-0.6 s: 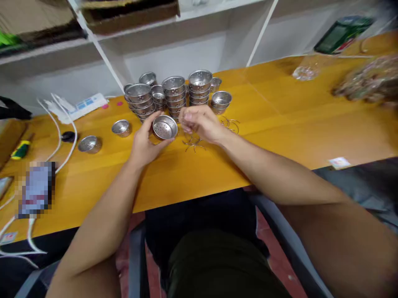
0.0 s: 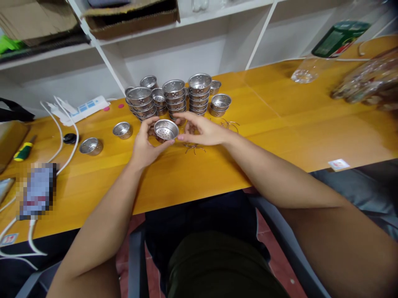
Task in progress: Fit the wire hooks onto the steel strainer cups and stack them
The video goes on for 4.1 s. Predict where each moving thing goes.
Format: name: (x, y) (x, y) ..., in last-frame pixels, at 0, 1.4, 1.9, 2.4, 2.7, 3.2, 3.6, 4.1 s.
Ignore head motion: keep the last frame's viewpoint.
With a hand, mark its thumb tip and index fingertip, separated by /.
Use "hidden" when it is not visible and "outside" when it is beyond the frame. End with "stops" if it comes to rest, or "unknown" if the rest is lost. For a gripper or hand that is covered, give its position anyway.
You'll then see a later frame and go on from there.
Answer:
steel strainer cup: (166, 131) (223, 96) (220, 95) stops
steel strainer cup: (123, 130) (123, 130) (123, 130) (123, 130) (125, 130) (110, 122) (104, 116) (112, 110)
left hand: (171, 141)/(158, 119) (122, 141)/(104, 130) unknown
right hand: (176, 141)/(169, 121) (212, 105)/(218, 95) (208, 105)/(219, 88) (212, 93)/(220, 75) (210, 94)/(220, 76) (212, 93)/(221, 78) (214, 90)/(220, 81) (223, 84)/(223, 62)

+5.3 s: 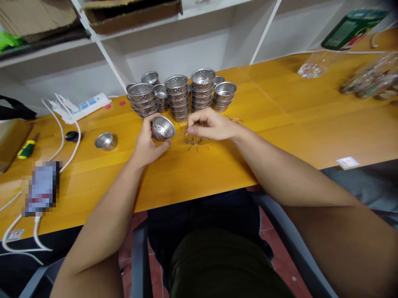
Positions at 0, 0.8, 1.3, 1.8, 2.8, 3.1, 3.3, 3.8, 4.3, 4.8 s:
steel strainer cup: (162, 128) (244, 54) (226, 83) (226, 84) (227, 84) (227, 84) (227, 84) (227, 84) (227, 84) hidden
steel strainer cup: (106, 142) (106, 142) (105, 137) (110, 128) (163, 127) (169, 129) (166, 129) (167, 127) (178, 126) (232, 74)
left hand: (171, 142)/(160, 116) (176, 138)/(160, 113) (123, 138)/(98, 126) (122, 136)/(98, 119) (175, 135)/(162, 116) (179, 137)/(170, 120) (180, 137)/(161, 119) (179, 139)/(163, 118) (182, 144)/(173, 120) (147, 115)/(138, 123)
right hand: (182, 135)/(196, 134) (225, 72)/(238, 46) (215, 87)/(224, 75) (215, 88)/(224, 75) (165, 141)/(169, 140) (162, 133)/(178, 134) (178, 111)/(186, 124) (175, 142)/(167, 117) (176, 138)/(170, 108) (220, 82)/(232, 64)

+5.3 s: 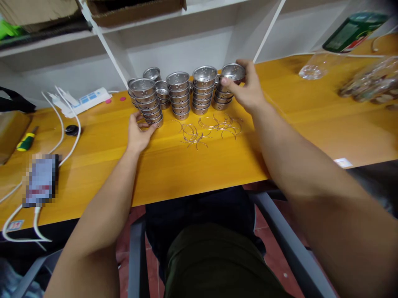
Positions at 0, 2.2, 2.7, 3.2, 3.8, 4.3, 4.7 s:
steel strainer cup: (233, 74) (262, 70) stops
steel strainer cup: hidden (124, 98) (171, 126) (176, 128) (175, 128) (173, 120) (184, 118)
steel strainer cup: hidden (124, 108) (163, 135) (164, 136) (162, 135) (161, 131) (165, 131)
tall stack of steel strainer cups: (147, 103) (190, 87) stops
left hand: (160, 125)/(142, 113) (142, 103)/(125, 95) (184, 141)/(175, 122) (185, 145)/(180, 126) (182, 141)/(176, 122) (175, 127)/(168, 116) (178, 135)/(170, 117)
right hand: (218, 87)/(236, 61) (302, 56)/(307, 47) (180, 133)/(172, 137) (178, 139)/(187, 133) (187, 115)/(193, 119) (183, 134)/(181, 117) (180, 134)/(176, 109)

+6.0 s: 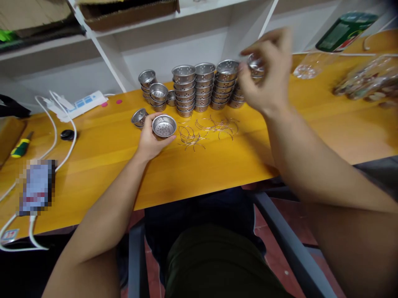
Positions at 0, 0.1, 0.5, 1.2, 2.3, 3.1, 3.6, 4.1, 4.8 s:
steel strainer cup: (164, 127) (165, 129) (168, 135) (161, 125) (230, 59) (227, 61) stops
steel strainer cup: (139, 118) (139, 118) (139, 118) (139, 118) (140, 118) (151, 117) (157, 120) (167, 126) (160, 119)
steel strainer cup: (145, 125) (145, 125) (145, 125) hidden (143, 126) (153, 126) (162, 138) stops
left hand: (177, 139)/(160, 114) (177, 140)/(163, 116) (180, 149)/(174, 126) (174, 136)/(157, 115) (154, 124)/(129, 108) (159, 129)/(149, 116) (168, 136)/(157, 111) (173, 142)/(169, 120) (168, 132)/(157, 112)
right hand: (234, 73)/(230, 64) (206, 106)/(194, 107) (178, 142)/(180, 141) (181, 129)/(189, 124) (230, 75)/(225, 57) (178, 115)/(168, 107) (167, 134)/(160, 134) (170, 133)/(179, 126) (179, 109)/(188, 114)

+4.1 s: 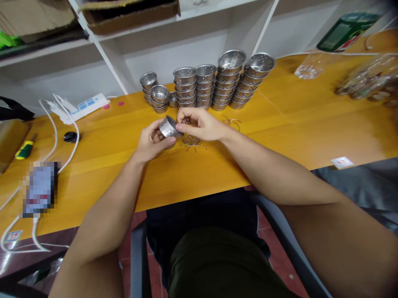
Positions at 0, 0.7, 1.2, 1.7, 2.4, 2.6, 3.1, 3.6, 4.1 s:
steel strainer cup: (169, 127) (162, 121) (171, 124) (188, 96) (206, 65) stops
steel strainer cup: (165, 140) (165, 140) (165, 140) (166, 138) (164, 135) (163, 126) (162, 129) (166, 129) (175, 130)
left hand: (174, 143)/(171, 121) (170, 133)/(159, 113) (181, 137)/(167, 114) (174, 149)/(164, 124) (171, 145)/(160, 120) (172, 138)/(156, 115) (174, 135)/(160, 119) (179, 139)/(164, 118) (171, 135)/(157, 124)
right hand: (172, 134)/(181, 127) (181, 110)/(190, 115) (172, 137)/(165, 110) unknown

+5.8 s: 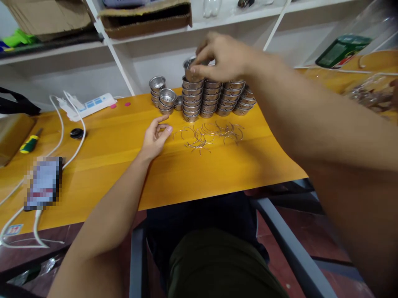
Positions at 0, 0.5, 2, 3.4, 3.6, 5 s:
short stack of steel strainer cups: (167, 101) (167, 101) (161, 122) (178, 140) (178, 140) (177, 143)
steel strainer cup: hidden (168, 97) (163, 116) (178, 128) (178, 127) hidden
left hand: (171, 128)/(168, 118) (175, 131)/(168, 118) (168, 129)/(155, 115) (187, 141)/(178, 118) (186, 141)/(178, 117) unknown
right hand: (191, 73)/(189, 69) (185, 77)/(195, 86) (166, 128)/(165, 128) (174, 132)/(190, 128) (174, 132)/(190, 128) (185, 142)/(181, 144)

